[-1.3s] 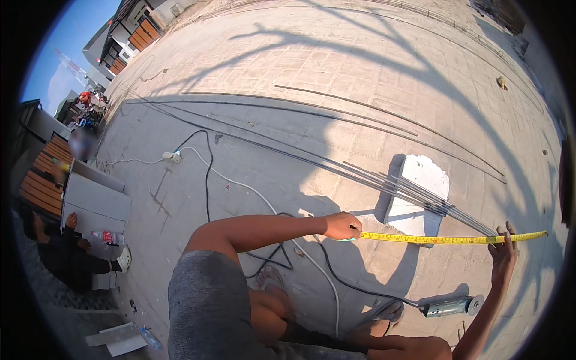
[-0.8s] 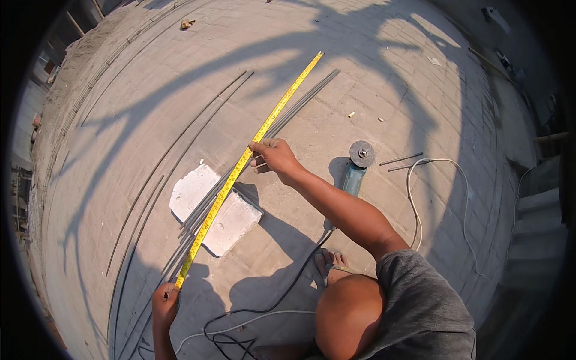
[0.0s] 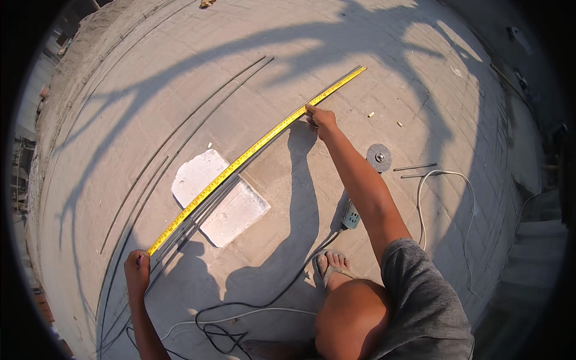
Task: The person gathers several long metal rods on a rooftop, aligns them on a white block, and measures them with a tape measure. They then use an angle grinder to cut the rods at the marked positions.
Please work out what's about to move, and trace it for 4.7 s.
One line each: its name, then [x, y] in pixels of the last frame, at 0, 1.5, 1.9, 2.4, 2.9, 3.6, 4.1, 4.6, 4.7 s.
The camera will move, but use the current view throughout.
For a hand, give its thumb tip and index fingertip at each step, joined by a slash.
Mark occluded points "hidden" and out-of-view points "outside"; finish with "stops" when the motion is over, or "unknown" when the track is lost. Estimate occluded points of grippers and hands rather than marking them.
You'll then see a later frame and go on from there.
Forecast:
pink tape measure with yellow blade: [243, 159] [220, 182] [223, 182] [224, 180] [241, 161] [248, 163] stops
left hand: [146, 252]/[148, 256] [159, 242]/[157, 249] [161, 243]/[160, 245] [162, 243]/[161, 246] [160, 242]/[161, 245] [179, 221]/[180, 225] stops
right hand: [311, 103]/[311, 109] [288, 121]/[282, 122] [288, 122]/[283, 122] [289, 119]/[285, 119] [295, 110]/[290, 111] [316, 106]/[311, 108] stops

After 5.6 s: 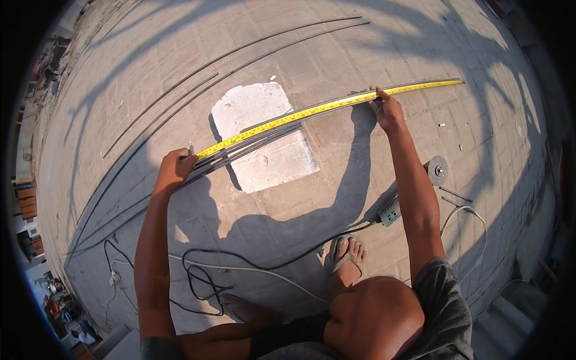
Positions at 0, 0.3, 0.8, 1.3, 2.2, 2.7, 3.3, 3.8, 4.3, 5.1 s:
pink tape measure with yellow blade: [297, 115] [308, 113] [325, 107] [324, 106] [317, 148] [254, 248] [256, 266] [251, 245] stops
bundle of long metal rods: [196, 172] [196, 172] [196, 172] [196, 172] [196, 172] [196, 172] [196, 172] [196, 172] [170, 191] [184, 191]
left hand: [194, 158]/[189, 163] [193, 156]/[191, 161] [190, 159]/[190, 165] [191, 159]/[190, 166] [207, 188]/[206, 185] [265, 252]/[263, 240] [269, 255]/[266, 237] [224, 216]/[216, 206] [184, 192]/[177, 183] [184, 196]/[179, 191]
right hand: [379, 88]/[372, 87] [381, 90]/[372, 90] [374, 87]/[366, 87] [374, 85]/[366, 85] [449, 109]/[432, 94] [279, 240]/[272, 225] [290, 242]/[289, 225] [302, 227]/[304, 217] [309, 198]/[309, 190] [327, 156]/[325, 149]

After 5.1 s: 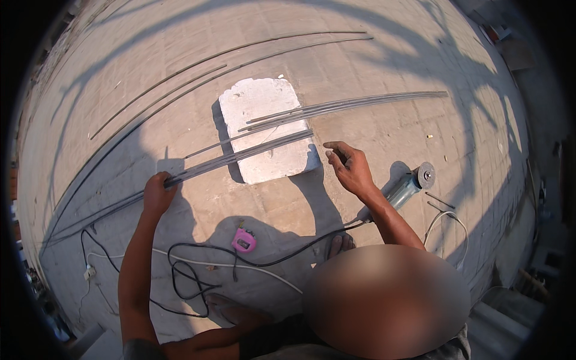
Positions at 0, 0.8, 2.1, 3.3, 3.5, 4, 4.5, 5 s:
bundle of long metal rods: [180, 177] [179, 178] [178, 178] [133, 208] [132, 219] [168, 219] [380, 199] [364, 147]
left hand: [175, 186]/[169, 181] [177, 188]/[171, 179] [176, 185]/[171, 180] [181, 184]/[174, 188] [181, 191]/[173, 198] [193, 204]/[183, 216] [301, 204]/[285, 198] [176, 208]/[162, 209]
right hand: [327, 154]/[325, 148] [324, 116]/[323, 103] [310, 138]/[311, 140] [312, 204]/[313, 206] [312, 205]/[314, 206] [260, 229]/[257, 214] [352, 172]/[335, 181] [441, 114]/[434, 117]

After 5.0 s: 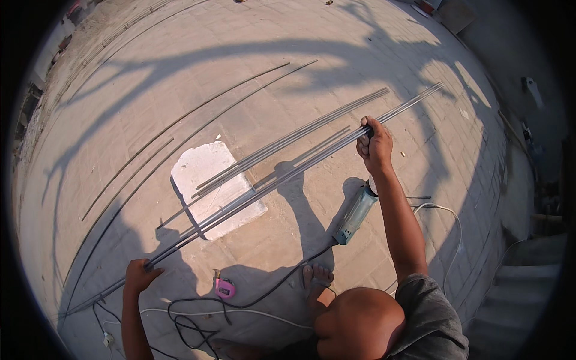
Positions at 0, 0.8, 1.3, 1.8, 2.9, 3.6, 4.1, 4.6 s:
bundle of long metal rods: [248, 200] [266, 188] [263, 182] [258, 180] [218, 204] [218, 199] [214, 198] [244, 174]
left hand: [163, 270]/[153, 272] [187, 248]/[174, 260] [183, 242]/[176, 253] [175, 242]/[166, 252] [182, 233]/[171, 238] [171, 240]/[159, 216] [169, 238]/[160, 212] [195, 221]/[190, 194]
right hand: [369, 119]/[363, 125] [367, 114]/[359, 122] [357, 111]/[350, 125] [349, 111]/[343, 125] [359, 106]/[350, 118] [355, 101]/[350, 115] [353, 102]/[348, 117] [358, 104]/[350, 113]

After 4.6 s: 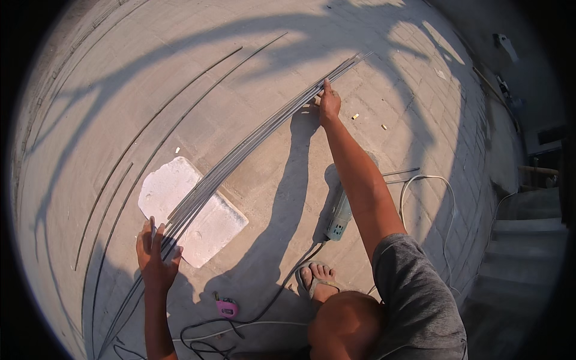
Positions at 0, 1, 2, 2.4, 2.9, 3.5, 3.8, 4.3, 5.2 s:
bundle of long metal rods: [212, 187] [202, 202] [202, 202] [202, 202] [202, 202] [202, 202] [202, 202] [173, 238] [177, 232]
teal angle grinder: [341, 211] [341, 211] [239, 224] [113, 283] [249, 192] [276, 181] [285, 189] [284, 189] [278, 188]
left hand: [174, 250]/[160, 226] [202, 265]/[188, 242] [247, 324]/[235, 286] outside/[185, 343] [153, 269]/[140, 262] [259, 257]/[272, 246] [273, 269]/[274, 258] [201, 208]/[197, 200] [208, 213]/[207, 206]
right hand: [326, 78]/[318, 89] [362, 186]/[369, 184] [205, 287]/[193, 226] unknown

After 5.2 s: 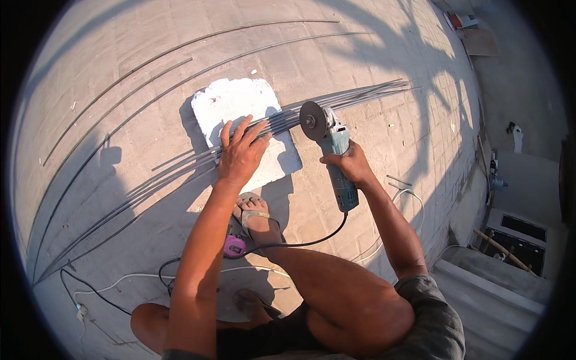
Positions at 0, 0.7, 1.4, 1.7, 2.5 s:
left hand: [264, 145]/[267, 138] [212, 173]/[208, 140] [197, 177]/[194, 151] [200, 181]/[194, 158] [272, 134]/[269, 130]

